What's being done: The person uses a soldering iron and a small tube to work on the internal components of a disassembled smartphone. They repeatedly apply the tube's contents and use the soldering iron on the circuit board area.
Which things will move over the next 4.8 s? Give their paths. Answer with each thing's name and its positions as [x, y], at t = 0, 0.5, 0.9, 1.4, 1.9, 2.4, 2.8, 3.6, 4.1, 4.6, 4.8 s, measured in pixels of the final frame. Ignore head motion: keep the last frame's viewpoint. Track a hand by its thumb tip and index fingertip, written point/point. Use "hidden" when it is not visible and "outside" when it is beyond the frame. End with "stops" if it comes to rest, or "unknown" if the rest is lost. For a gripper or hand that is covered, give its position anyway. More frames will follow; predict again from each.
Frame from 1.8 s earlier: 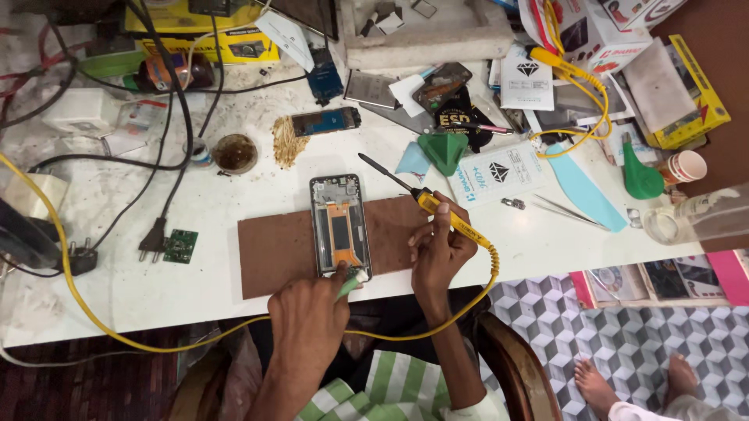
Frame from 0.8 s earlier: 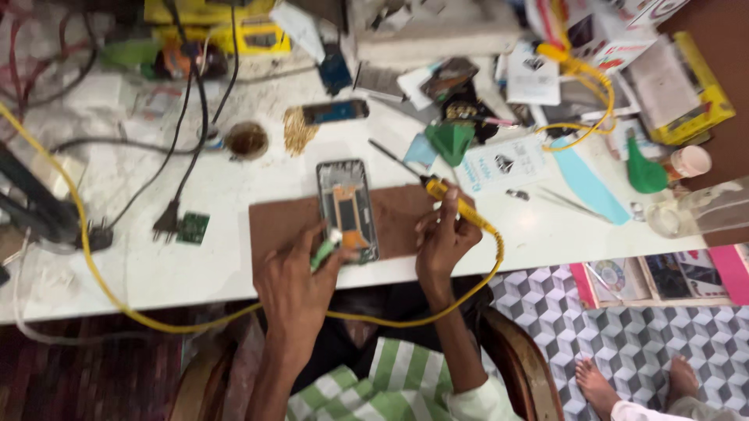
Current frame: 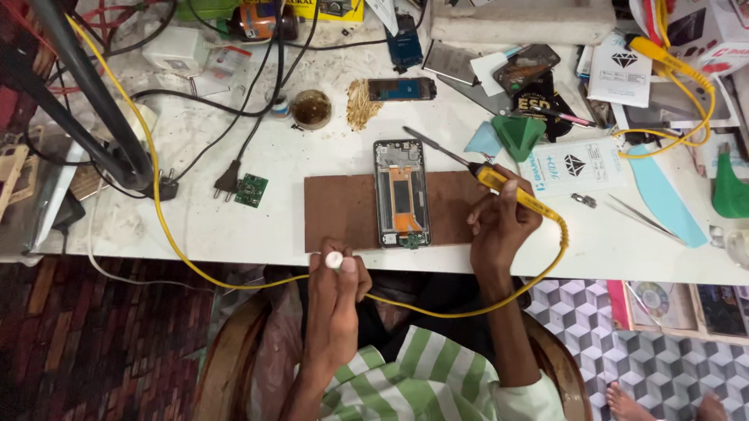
yellow soldering iron: [496, 180] [456, 113] [383, 97] [370, 105] [372, 104] [514, 129] [541, 214] [540, 259] [529, 255] [525, 264] [527, 263]
green tube-like tool with white cap: [335, 262] [280, 202] [280, 176] [295, 172] [300, 172] [314, 190] [406, 208] [398, 206] [403, 204] stops
left hand: [349, 254]/[353, 270] [273, 201]/[295, 194] [274, 171]/[303, 183] [295, 170]/[320, 181] [304, 170]/[324, 178] [311, 191]/[338, 185] [404, 207]/[420, 204] [396, 211]/[409, 203] [411, 212]/[413, 202] stops
right hand: [513, 181]/[494, 169] [465, 111]/[455, 104] [379, 103]/[375, 86] [365, 111]/[364, 94] [367, 113]/[365, 95] [539, 131]/[511, 118] [578, 223]/[539, 209] [579, 246]/[554, 251] [561, 241]/[541, 252] [560, 252]/[542, 260] [561, 252]/[545, 258]

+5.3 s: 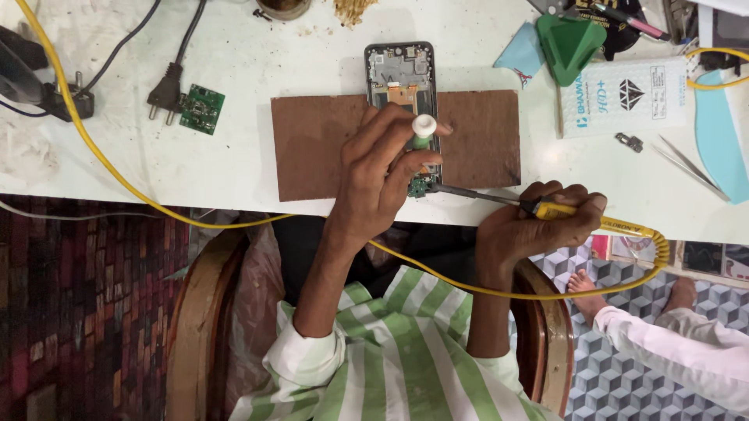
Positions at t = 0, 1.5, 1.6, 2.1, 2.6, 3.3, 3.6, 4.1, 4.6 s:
yellow soldering iron: [554, 210] [556, 214] [555, 214] [555, 214] [552, 217] [561, 216] [563, 200] [513, 194] [509, 196]
left hand: [439, 150]/[444, 131] [437, 152]/[439, 135] [435, 152]/[440, 135] [434, 151]/[439, 134] [438, 150]/[438, 131] [437, 149]/[438, 128] [437, 151]/[438, 130] [429, 147]/[429, 127] [426, 149]/[429, 138]
right hand: [600, 203]/[574, 207] [606, 210]/[568, 212] [605, 212]/[567, 214] [603, 209]/[572, 211] [597, 208]/[571, 215] [615, 201]/[579, 217] [619, 179]/[573, 202] [474, 171]/[499, 180] [462, 178]/[484, 176]

